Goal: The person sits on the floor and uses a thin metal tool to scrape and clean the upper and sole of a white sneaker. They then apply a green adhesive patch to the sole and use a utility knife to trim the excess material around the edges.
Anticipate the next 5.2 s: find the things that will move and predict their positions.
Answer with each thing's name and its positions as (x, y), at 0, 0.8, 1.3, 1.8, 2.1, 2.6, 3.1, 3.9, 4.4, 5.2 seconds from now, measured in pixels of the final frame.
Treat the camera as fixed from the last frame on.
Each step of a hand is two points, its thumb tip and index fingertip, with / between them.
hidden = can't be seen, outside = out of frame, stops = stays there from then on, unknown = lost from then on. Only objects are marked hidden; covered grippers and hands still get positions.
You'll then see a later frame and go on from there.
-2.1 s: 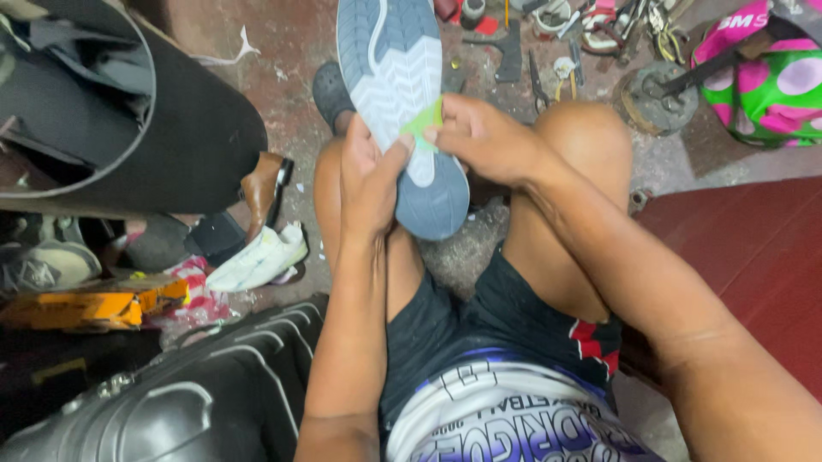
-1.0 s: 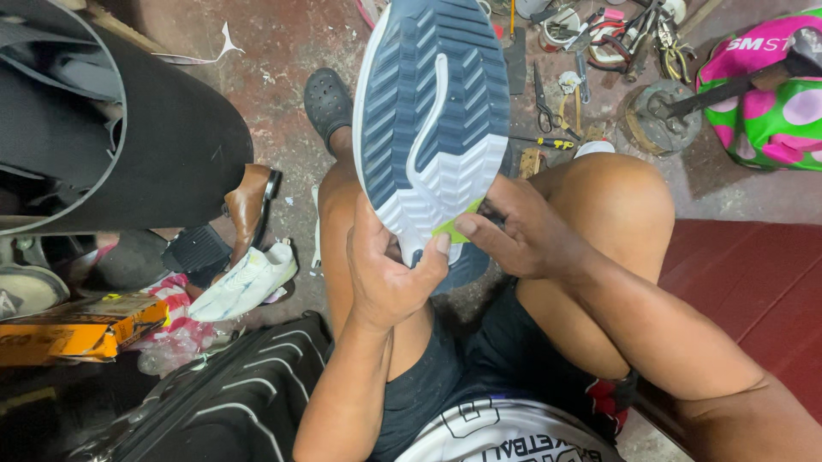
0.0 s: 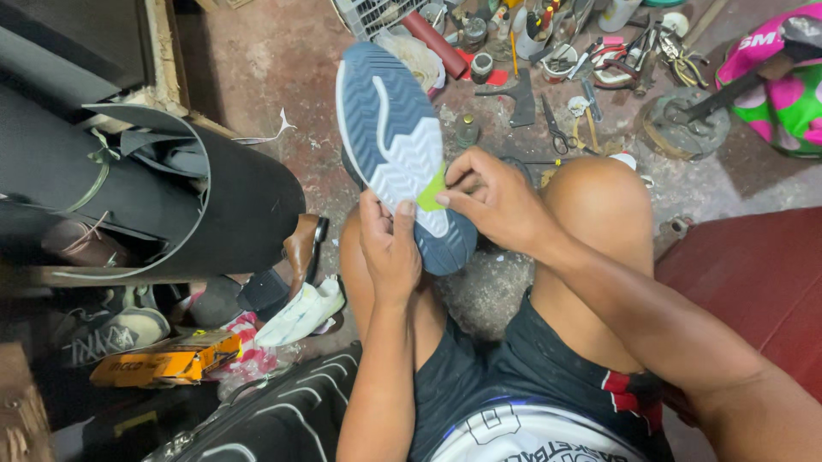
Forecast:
blue and white sneaker sole: (402, 157) (333, 187) (319, 210) (364, 182) (398, 167) (318, 203) hidden hidden (386, 126) (505, 188)
lime green patch: (434, 193) (474, 162) (541, 117) (553, 119) (682, 98) (558, 200) (514, 168) (541, 149) stops
utility knife: (591, 99) (591, 99) (591, 99) (591, 99) (591, 99) (591, 99) hidden hidden hidden (598, 219)
left hand: (409, 202)/(399, 185) (331, 229)/(335, 191) (331, 249)/(337, 196) (397, 236)/(362, 184) (413, 230)/(384, 181) (377, 182)/(372, 156) (374, 131)/(387, 130) (377, 123)/(389, 123) (394, 171)/(398, 160) (449, 199)/(464, 183)
right hand: (443, 200)/(454, 180) (479, 181)/(484, 159) (532, 142)/(552, 121) (554, 129)/(572, 114) (678, 109)/(687, 108) (564, 193)/(561, 192) (517, 159)/(520, 159) (603, 136)/(605, 142) (646, 129)/(636, 126) (600, 214)/(599, 217)

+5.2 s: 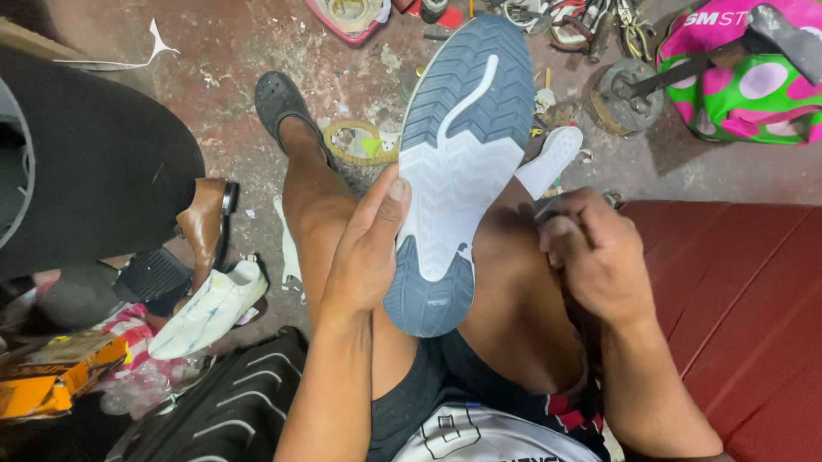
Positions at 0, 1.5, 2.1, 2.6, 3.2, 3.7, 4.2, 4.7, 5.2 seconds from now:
blue and white sneaker sole: (459, 173) (436, 182) (458, 173) (456, 181) (455, 189) (447, 185) (451, 182) stops
utility knife: (555, 213) (524, 243) (490, 244) (491, 242) (490, 239) (479, 237) (483, 236) (493, 240) (502, 248)
left hand: (395, 188)/(410, 162) (418, 223)/(413, 183) (453, 215)/(454, 207) (448, 219)/(453, 221) (449, 217)/(456, 220) (455, 220)/(451, 224) stops
right hand: (559, 210)/(556, 210) (522, 263)/(531, 228) (493, 253)/(509, 244) (489, 250)/(509, 237) (492, 249)/(511, 239) (485, 239)/(507, 245) (492, 248)/(515, 247) (494, 250)/(517, 251) (514, 253)/(521, 236)

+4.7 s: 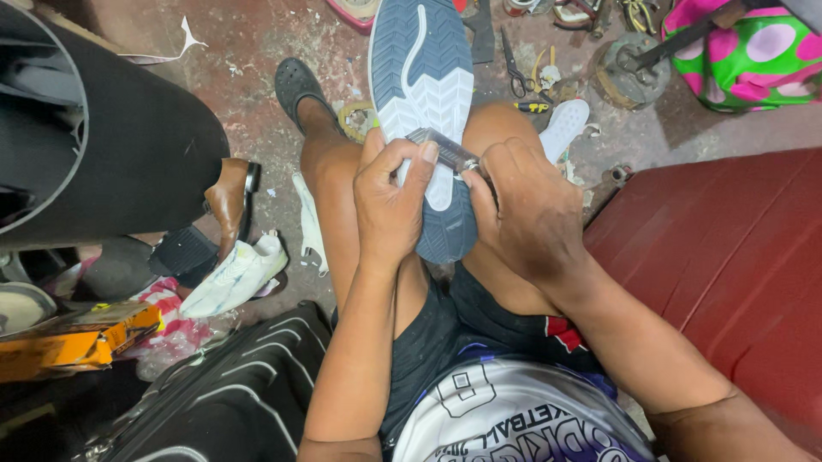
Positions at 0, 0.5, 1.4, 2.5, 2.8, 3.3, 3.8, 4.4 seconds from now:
blue and white sneaker sole: (428, 113) (425, 115) (427, 114) (430, 119) (428, 117) (438, 119) (448, 135) (451, 138)
utility knife: (460, 159) (466, 167) (457, 160) (454, 158) (466, 168) (521, 175) (487, 188) (487, 190)
left hand: (435, 153)/(431, 161) (430, 154)/(431, 161) (433, 154)/(432, 162) (435, 154)/(435, 163) (434, 155)/(434, 163) (412, 143)/(376, 80) (407, 133)/(409, 88) (409, 132)/(412, 91)
right hand: (466, 178)/(487, 176) (484, 178)/(489, 159) (469, 179)/(473, 154) (462, 179)/(475, 165) (453, 185)/(475, 141) (522, 186)/(524, 168) (483, 196)/(498, 182) (483, 198)/(498, 188)

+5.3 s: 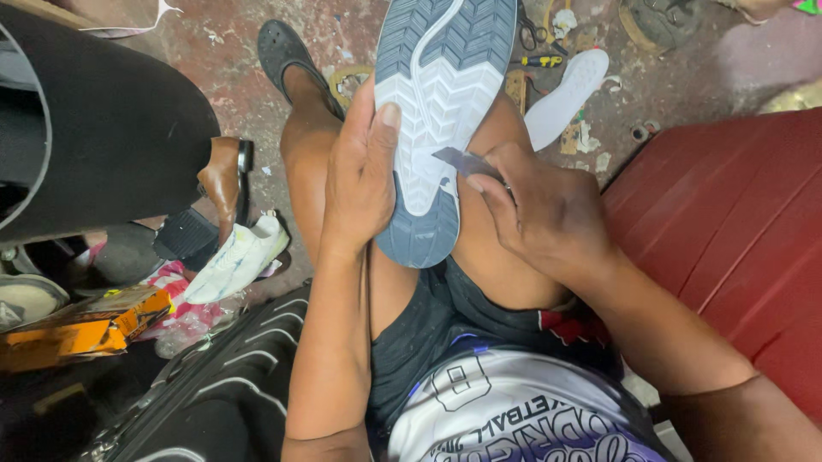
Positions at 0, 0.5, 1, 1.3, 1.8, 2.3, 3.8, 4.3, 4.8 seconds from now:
blue and white sneaker sole: (437, 112) (442, 113) (447, 113) (450, 113) (444, 112) (454, 109) (455, 113) (451, 107) (444, 106)
utility knife: (479, 169) (485, 178) (484, 178) (487, 177) (485, 178) (491, 179) (494, 189) (491, 182) (484, 184)
left hand: (395, 112)/(401, 67) (397, 112)/(399, 65) (402, 112)/(404, 66) (407, 111)/(409, 66) (404, 111)/(407, 67) (408, 112)/(406, 64) (414, 114)/(406, 63) (410, 111)/(406, 66) (404, 110)/(400, 63)
right hand: (480, 186)/(496, 179) (478, 188)/(493, 174) (480, 189)/(499, 176) (484, 190)/(501, 178) (480, 190)/(503, 182) (486, 191)/(507, 181) (486, 200)/(509, 193) (486, 199)/(509, 193) (481, 197)/(499, 183)

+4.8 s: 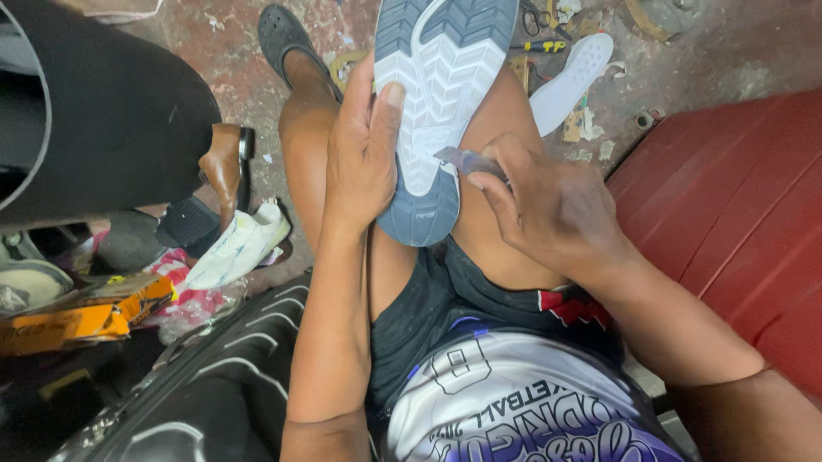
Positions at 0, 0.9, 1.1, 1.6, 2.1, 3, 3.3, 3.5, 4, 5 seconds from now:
left hand: (396, 91)/(393, 43) (402, 98)/(389, 49) (402, 97)/(389, 48) (401, 94)/(389, 45) (402, 94)/(393, 46) (394, 94)/(384, 44) (393, 95)/(382, 45) (395, 93)/(382, 47) (388, 90)/(373, 44) (391, 92)/(372, 47)
right hand: (476, 179)/(494, 165) (470, 176)/(493, 168) (475, 178)/(497, 170) (479, 181)/(499, 169) (478, 175)/(501, 167) (476, 182)/(495, 173) (476, 184)/(493, 174) (479, 185)/(498, 174) (476, 185)/(494, 174) (490, 190)/(481, 166)

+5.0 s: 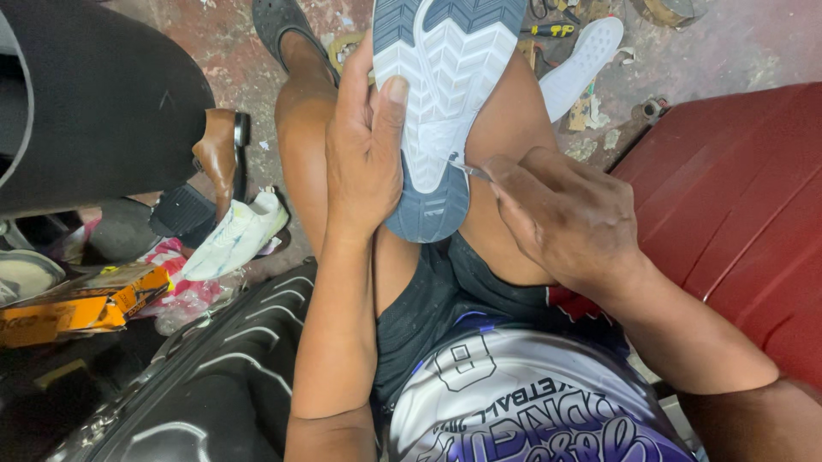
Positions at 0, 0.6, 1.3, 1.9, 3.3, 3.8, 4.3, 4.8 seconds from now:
right hand: (500, 190)/(492, 165) (499, 196)/(489, 168) (509, 194)/(504, 169) (487, 172)/(503, 165) (492, 176)/(503, 166) (484, 171)/(499, 165) stops

